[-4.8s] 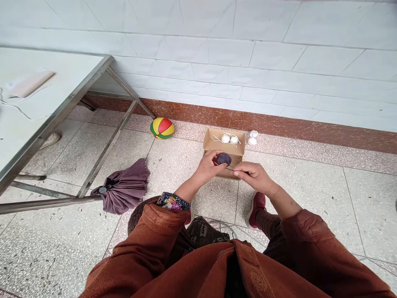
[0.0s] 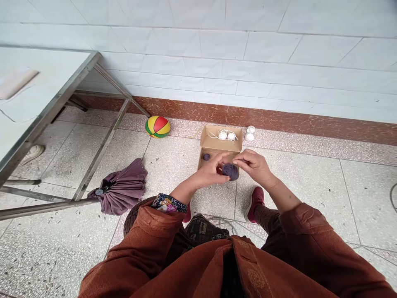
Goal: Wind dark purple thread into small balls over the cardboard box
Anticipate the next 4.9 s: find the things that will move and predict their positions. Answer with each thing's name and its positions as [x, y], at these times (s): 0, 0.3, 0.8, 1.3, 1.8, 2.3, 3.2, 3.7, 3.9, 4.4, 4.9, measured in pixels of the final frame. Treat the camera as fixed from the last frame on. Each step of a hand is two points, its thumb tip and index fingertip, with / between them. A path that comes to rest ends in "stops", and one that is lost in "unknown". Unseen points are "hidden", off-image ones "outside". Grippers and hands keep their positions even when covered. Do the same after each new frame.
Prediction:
large dark purple yarn ball: [230, 171] [228, 164] [223, 163] [220, 156] [219, 159] [225, 154] [227, 150] [232, 166] [222, 159] [229, 203] [209, 184]
left hand: [230, 180]/[234, 155] [226, 170]/[230, 156] [227, 173]/[225, 151] [223, 161]/[221, 151] [222, 167]/[220, 148] [225, 159]/[225, 149] [229, 156]/[229, 146] [231, 165]/[232, 160] [220, 159]/[220, 159] [227, 206]/[233, 187] [214, 190]/[213, 179]
right hand: [235, 161]/[233, 163] [234, 160]/[232, 163] [229, 168]/[228, 169] [226, 169]/[226, 172] [231, 170]/[229, 171] [230, 165]/[227, 167] [234, 161]/[232, 162] [256, 163]/[253, 162] [248, 178]/[245, 176] [229, 188]/[230, 189] [209, 204]/[214, 204]

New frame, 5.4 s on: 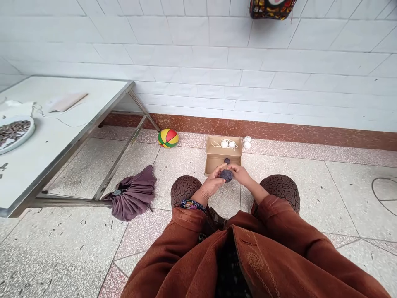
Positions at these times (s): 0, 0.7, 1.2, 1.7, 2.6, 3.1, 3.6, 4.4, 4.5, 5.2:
large dark purple yarn ball: [226, 175] [231, 173] [252, 181] [234, 167] [240, 184] [233, 179] [235, 186] [225, 172] [229, 176] [223, 169]
left hand: [226, 182]/[227, 167] [238, 178]/[232, 171] [254, 188]/[250, 170] [240, 172]/[235, 163] [242, 190]/[239, 173] [235, 182]/[234, 170] [237, 192]/[236, 172] [228, 179]/[229, 161] [230, 182]/[230, 160] [228, 174]/[224, 164]
right hand: [227, 169]/[227, 173] [234, 180]/[232, 182] [247, 169]/[245, 171] [243, 180]/[240, 181] [237, 175]/[238, 178] [237, 185]/[237, 187] [234, 175]/[236, 177] [233, 163]/[232, 165] [232, 160]/[232, 163] [227, 185]/[227, 186]

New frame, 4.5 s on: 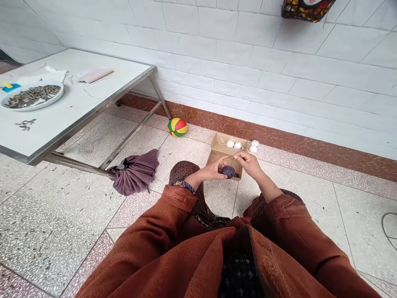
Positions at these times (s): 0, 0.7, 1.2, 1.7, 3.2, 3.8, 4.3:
large dark purple yarn ball: [228, 172] [222, 164] [230, 169] [221, 160] [229, 170] [220, 158] [230, 173]
left hand: [227, 178]/[231, 157] [227, 169]/[225, 159] [228, 176]/[232, 159] [225, 165]/[220, 156] [229, 177]/[230, 164] [224, 163]/[221, 155] [228, 179]/[232, 165]
right hand: [234, 156]/[233, 160] [223, 179]/[223, 181] [233, 161]/[231, 165] [222, 179]/[222, 181] [233, 152]/[233, 157] [222, 176]/[223, 179] [232, 160]/[232, 164]

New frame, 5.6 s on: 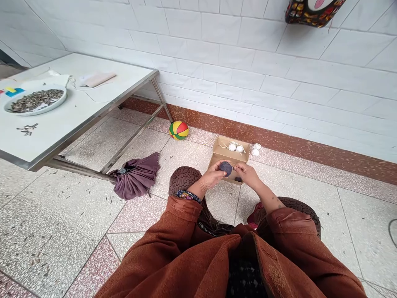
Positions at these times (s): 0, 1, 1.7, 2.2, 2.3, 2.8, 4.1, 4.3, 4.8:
large dark purple yarn ball: [225, 169] [231, 181] [220, 167] [231, 179] [235, 183] [228, 174] [225, 169] [224, 171] [233, 176]
left hand: [228, 174]/[229, 162] [230, 185]/[239, 169] [221, 167]/[222, 162] [234, 180]/[235, 172] [235, 183]/[239, 176] [226, 173]/[233, 165] [227, 171]/[224, 166] [229, 175]/[224, 167] [232, 178]/[232, 168]
right hand: [234, 168]/[234, 172] [229, 171]/[230, 173] [231, 172]/[231, 172] [233, 173]/[233, 175] [234, 171]/[234, 173] [233, 170]/[232, 173] [228, 178]/[228, 181] [228, 184]/[228, 186] [234, 165]/[233, 169]

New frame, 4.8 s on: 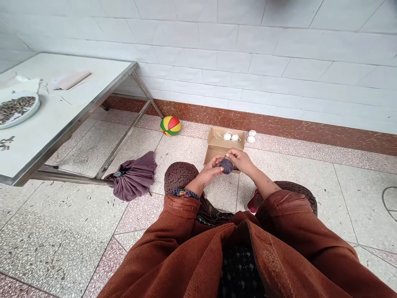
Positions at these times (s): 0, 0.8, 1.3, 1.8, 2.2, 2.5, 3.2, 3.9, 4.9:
large dark purple yarn ball: [226, 166] [223, 161] [218, 138] [227, 151] [219, 139] [222, 144] [221, 140] [230, 147] [229, 147]
left hand: [224, 168]/[225, 158] [225, 165]/[222, 154] [220, 140]/[219, 134] [227, 155]/[230, 139] [220, 141]/[221, 135] [225, 149]/[226, 141] [222, 142]/[222, 137] [227, 149]/[233, 138] [228, 148]/[234, 139]
right hand: [227, 156]/[226, 159] [225, 153]/[225, 157] [223, 150]/[222, 154] [232, 135]/[232, 139] [222, 152]/[223, 156] [228, 144]/[227, 147] [225, 151]/[227, 155] [231, 140]/[232, 146] [234, 138]/[234, 144]

